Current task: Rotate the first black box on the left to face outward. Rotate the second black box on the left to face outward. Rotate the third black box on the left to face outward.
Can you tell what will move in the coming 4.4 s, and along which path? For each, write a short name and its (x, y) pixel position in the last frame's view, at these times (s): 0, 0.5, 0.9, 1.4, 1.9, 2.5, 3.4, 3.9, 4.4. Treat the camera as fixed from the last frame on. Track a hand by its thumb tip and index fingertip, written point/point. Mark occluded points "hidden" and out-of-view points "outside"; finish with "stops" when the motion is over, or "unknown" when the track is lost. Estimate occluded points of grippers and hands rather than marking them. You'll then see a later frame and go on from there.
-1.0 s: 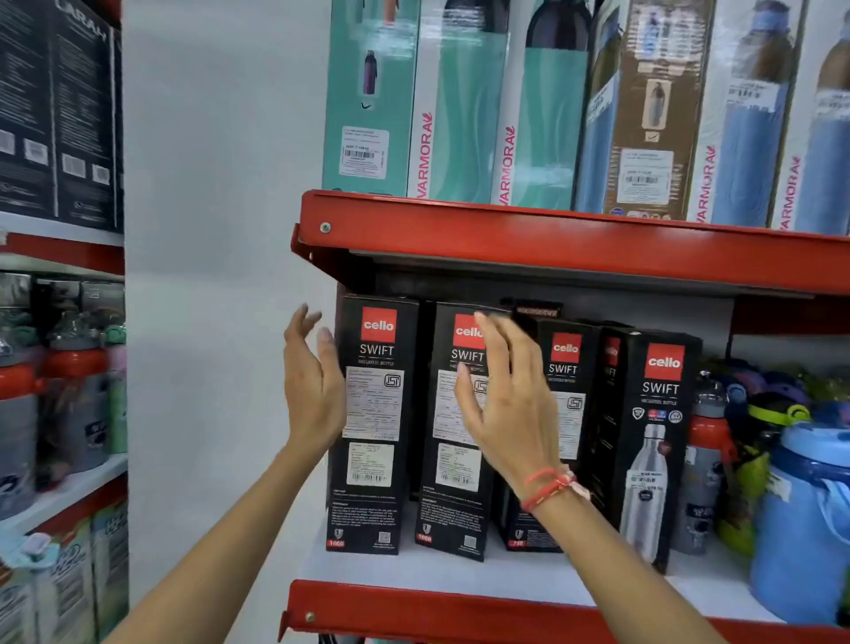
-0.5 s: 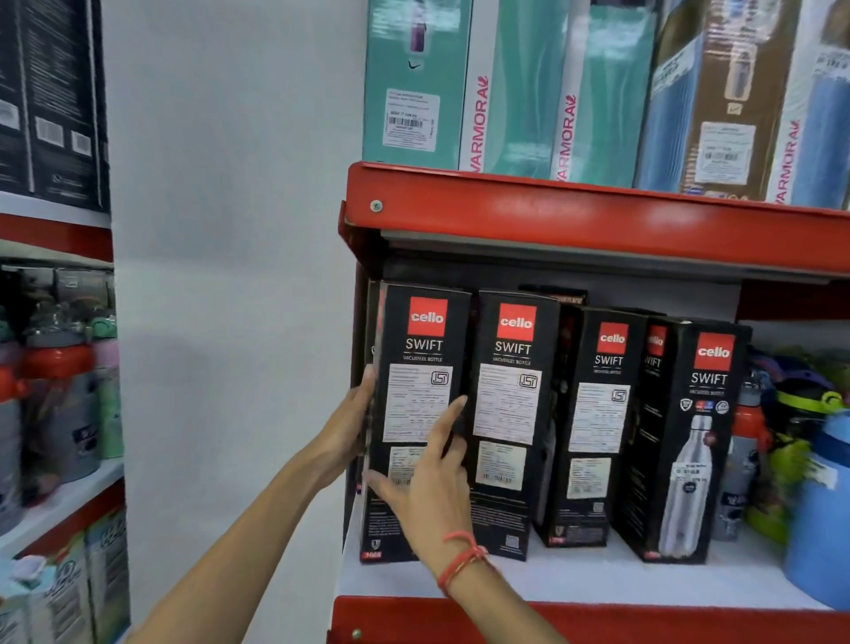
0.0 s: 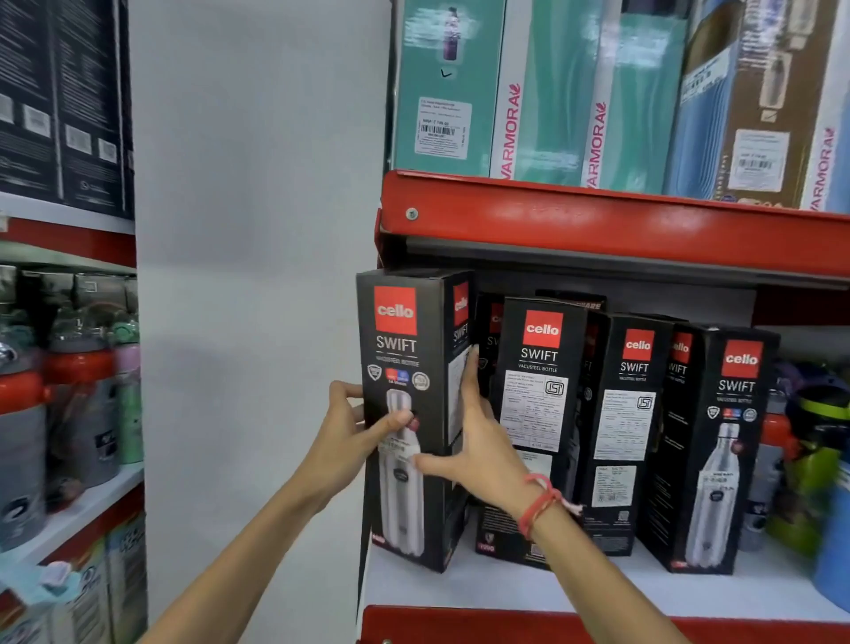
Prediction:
black Cello Swift bottle box: (414, 418) (433, 423) (439, 427) stops
black Cello Swift bottle box: (534, 432) (534, 432) (538, 429) (588, 449) (567, 431) (538, 429) (545, 434) stops
black Cello Swift bottle box: (620, 434) (620, 434) (620, 434) (620, 434) (620, 434) (620, 434) (672, 438) (625, 445) (619, 437)
left hand: (404, 412)/(376, 398) (432, 418)/(401, 381) (437, 417)/(394, 383) (538, 437)/(502, 401) (581, 445)/(519, 363) (545, 429)/(488, 370) (692, 499)/(610, 389) (647, 489)/(593, 390) (601, 471)/(583, 398)
right hand: (409, 455)/(479, 343) (438, 452)/(483, 353) (488, 422)/(560, 373) (546, 451)/(671, 385) (596, 452)/(625, 332) (548, 428)/(573, 353) (717, 467)/(767, 368) (646, 449)/(672, 371) (683, 425)/(693, 383)

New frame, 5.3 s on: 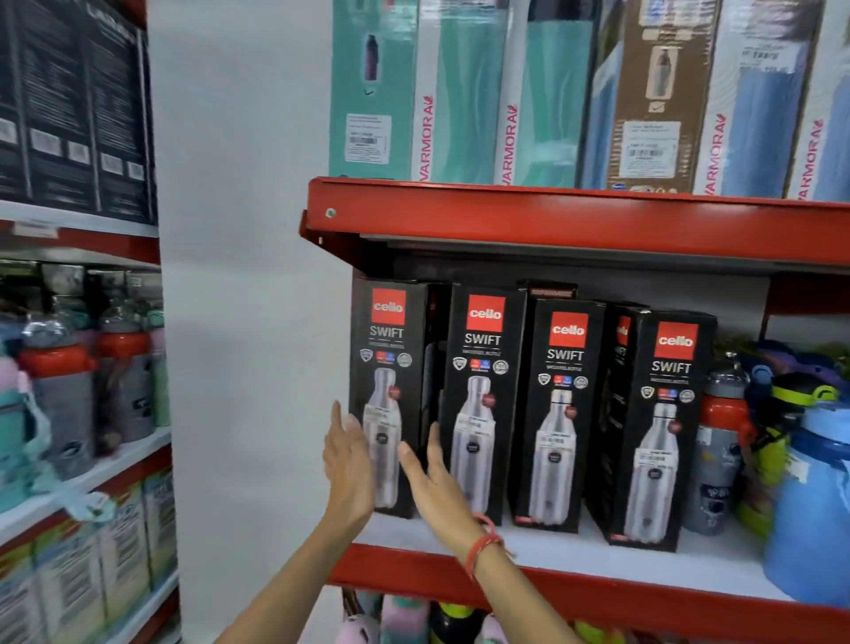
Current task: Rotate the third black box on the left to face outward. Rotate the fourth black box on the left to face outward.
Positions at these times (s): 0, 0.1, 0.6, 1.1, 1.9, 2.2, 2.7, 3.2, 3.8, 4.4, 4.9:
black Cello Swift bottle box: (386, 398) (385, 397) (382, 415) stops
black Cello Swift bottle box: (559, 414) (559, 414) (559, 414) (559, 414) (559, 414) (559, 414) (559, 414) (563, 414) (587, 436) stops
black Cello Swift bottle box: (656, 428) (656, 428) (656, 428) (656, 428) (656, 428) (656, 428) (656, 428) (656, 428) (656, 428) (667, 430) (678, 439)
left hand: (352, 409)/(337, 394) (345, 416)/(344, 403) (301, 457)/(340, 431) (322, 467)/(340, 446) (458, 463)/(445, 447) (442, 492)/(445, 485) (471, 508)/(449, 477) (582, 467)/(528, 452) (573, 506)/(547, 487) (706, 522)/(656, 478) (700, 505)/(642, 483)
right hand: (399, 444)/(429, 415) (392, 436)/(428, 406) (388, 474)/(424, 428) (420, 474)/(439, 439) (492, 479)/(511, 462) (510, 511)/(520, 486) (534, 519)/(525, 496) (583, 473)/(599, 454) (628, 519)/(625, 475) (689, 491)/(697, 471) (711, 510)/(721, 466)

